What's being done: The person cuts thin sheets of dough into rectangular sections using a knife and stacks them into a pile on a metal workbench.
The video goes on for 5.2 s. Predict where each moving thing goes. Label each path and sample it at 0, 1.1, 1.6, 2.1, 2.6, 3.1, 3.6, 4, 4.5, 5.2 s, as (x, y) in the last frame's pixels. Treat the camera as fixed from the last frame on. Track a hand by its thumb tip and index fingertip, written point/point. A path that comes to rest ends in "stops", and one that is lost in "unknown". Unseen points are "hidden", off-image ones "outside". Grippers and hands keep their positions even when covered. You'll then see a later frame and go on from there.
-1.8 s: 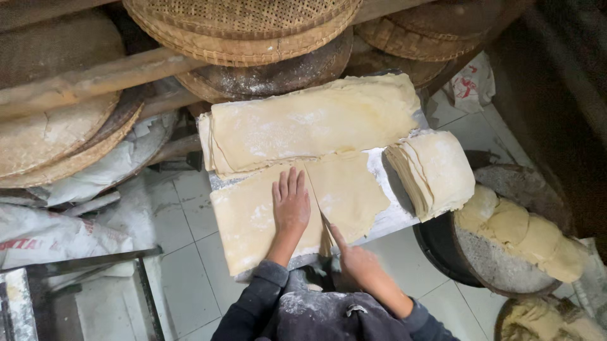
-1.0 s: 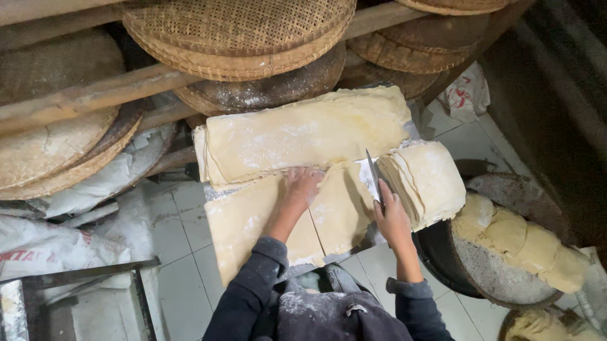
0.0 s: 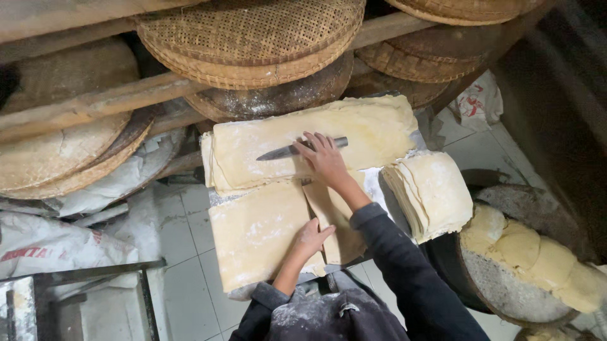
kitchen knife: (302, 148) (309, 150) (309, 150) (309, 150) (309, 150) (309, 150) (309, 150) (309, 150) (302, 150) (315, 215)
cut dough piece with ragged edge: (340, 218) (379, 234) (442, 178) (435, 183) stops
wide floured dough sheet: (261, 234) (261, 234) (261, 234) (261, 234) (259, 237) (263, 249) (317, 234) (316, 223) stops
left hand: (334, 228)/(322, 233) (349, 205)/(352, 214) (419, 156)/(412, 167) (343, 186)/(341, 184) (292, 211)/(296, 212) (294, 220)/(297, 218) (365, 201)/(371, 198) (345, 230)/(340, 205) (308, 225)/(297, 202) (301, 220)/(297, 200)
right hand: (307, 157)/(295, 142) (419, 241)/(410, 226) (456, 209)/(450, 200) (390, 237)/(388, 227) (295, 240)/(307, 236) (291, 256)/(288, 253) (373, 232)/(369, 226) (373, 213)/(382, 191) (317, 156)/(304, 137) (317, 235)/(318, 205)

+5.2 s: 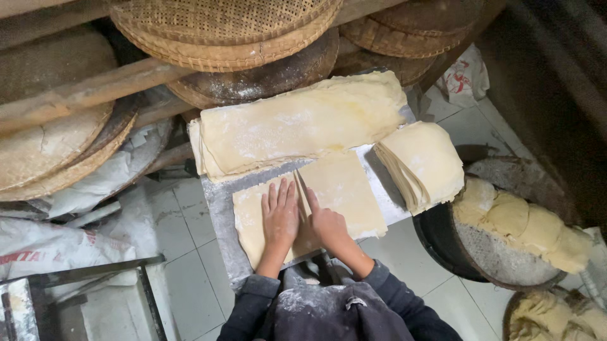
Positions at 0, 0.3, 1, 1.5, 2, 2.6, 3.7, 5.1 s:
kitchen knife: (309, 197) (304, 195) (301, 199) (301, 199) (300, 198) (302, 201) (314, 233) (327, 271)
left hand: (296, 202)/(291, 182) (291, 203)/(288, 183) (288, 203)/(288, 181) (293, 201)/(288, 181) (290, 204)/(288, 180) (291, 200)/(287, 180) (296, 196)/(295, 177) (300, 191)/(292, 169)
right hand: (312, 217)/(312, 187) (307, 213)/(309, 186) (304, 222)/(307, 190) (304, 225)/(307, 191) (305, 223)/(307, 191) (302, 226)/(309, 194) (323, 262)/(319, 224) (340, 308)/(335, 265)

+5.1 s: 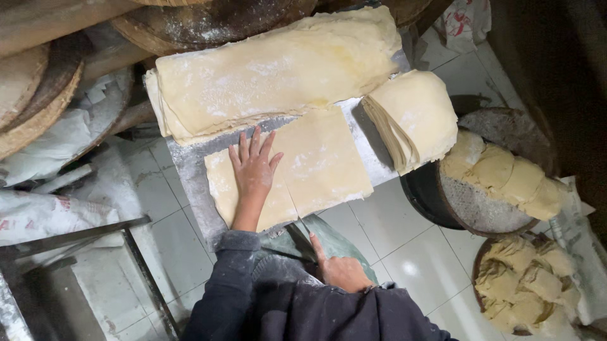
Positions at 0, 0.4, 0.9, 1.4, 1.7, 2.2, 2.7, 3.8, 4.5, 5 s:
kitchen knife: (311, 239) (314, 243) (317, 187) (252, 85) (253, 89) stops
wide floured dough sheet: (313, 163) (313, 163) (313, 163) (313, 163) (313, 163) (313, 163) (313, 163) (370, 153) (406, 132) hidden
rectangular cut dough piece: (245, 188) (245, 188) (245, 187) (252, 189) (246, 189) (297, 157) (311, 160) (356, 156) (411, 117) (416, 123)
left hand: (282, 155)/(272, 131) (279, 155)/(269, 133) (222, 192)/(196, 179) (239, 203)/(221, 202) (233, 198)/(218, 194) (279, 151)/(267, 133) (297, 177)/(291, 177) (342, 168)/(328, 156) (397, 135)/(386, 132) (275, 151)/(271, 147)
right hand: (324, 274)/(320, 232) (325, 279)/(322, 236) (329, 209)/(321, 172) (276, 105)/(257, 82) (291, 172)/(287, 144) (339, 155)/(328, 132) (345, 165)/(349, 151) (372, 155)/(387, 152) (452, 110)/(464, 104) (373, 141)/(385, 117)

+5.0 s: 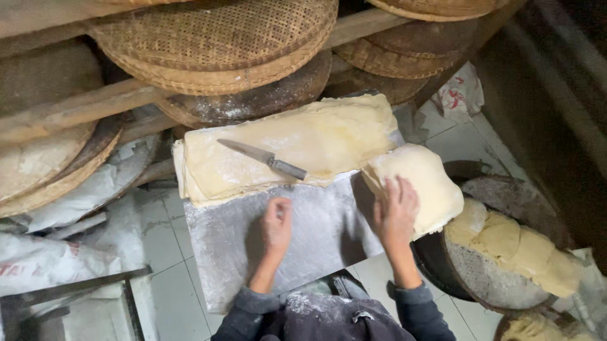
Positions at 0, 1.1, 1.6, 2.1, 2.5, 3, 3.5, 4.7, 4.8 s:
kitchen knife: (265, 157) (433, 188) stops
long thin dough sheet: (289, 145) (289, 145) (289, 145) (296, 140) (295, 138) (297, 138) (311, 133) (296, 142) (292, 142)
left hand: (289, 205)/(285, 201) (205, 162)/(190, 159) (205, 172)/(191, 170) (208, 149)/(190, 155) (209, 144)/(196, 144) (217, 141)/(204, 137) (250, 108)/(244, 100) (209, 139)/(206, 134) (205, 143)/(202, 139)
right hand: (378, 199)/(388, 179) (435, 216)/(445, 206) (435, 225)/(455, 210) (413, 242)/(425, 226) (413, 247)/(422, 231) (409, 251)/(416, 234) (389, 249)/(391, 234) (332, 188)/(323, 182) (326, 183)/(320, 176)

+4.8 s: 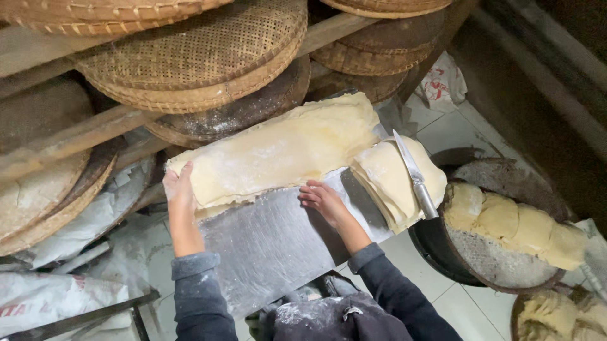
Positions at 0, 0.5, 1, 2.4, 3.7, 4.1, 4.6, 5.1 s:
kitchen knife: (415, 175) (415, 175) (415, 175) (415, 175) (417, 164) (357, 193) (239, 237) (243, 236)
long thin dough sheet: (275, 152) (276, 154) (274, 153) (200, 154) (272, 237) stops
left hand: (190, 163)/(188, 160) (189, 185)/(174, 193) (189, 183)/(176, 191) (177, 192)/(198, 172) (223, 276)/(205, 261) (244, 255)/(224, 239) (239, 244)/(227, 221) (241, 241)/(231, 220)
right hand: (315, 188)/(309, 183) (323, 152)/(343, 135) (332, 134)/(347, 135) (216, 105)/(201, 98) (415, 171)/(423, 161) (362, 212)/(363, 180) (250, 255)/(249, 221) (248, 254)/(254, 222)

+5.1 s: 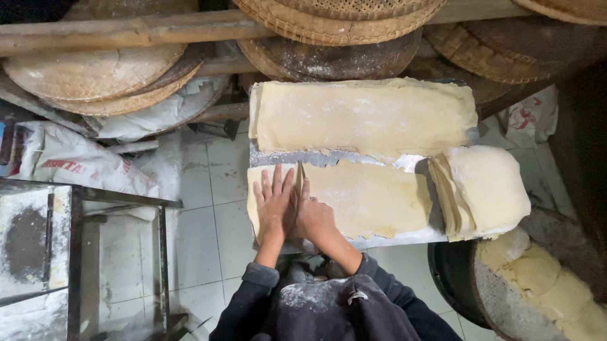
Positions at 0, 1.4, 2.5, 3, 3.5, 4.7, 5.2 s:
kitchen knife: (303, 188) (311, 202) (327, 264) (363, 187) (363, 200) (391, 139) (379, 114)
left hand: (292, 192)/(290, 168) (305, 184)/(309, 166) (311, 186)/(317, 170) (355, 185)/(353, 162) (357, 183)/(354, 161) (330, 181)/(323, 164) (318, 182)/(312, 172)
right hand: (298, 207)/(313, 179) (309, 226)/(318, 193) (337, 287)/(328, 256) (364, 209)/(371, 178) (363, 222)/(369, 191) (395, 165)/(395, 140) (368, 143)/(372, 126)

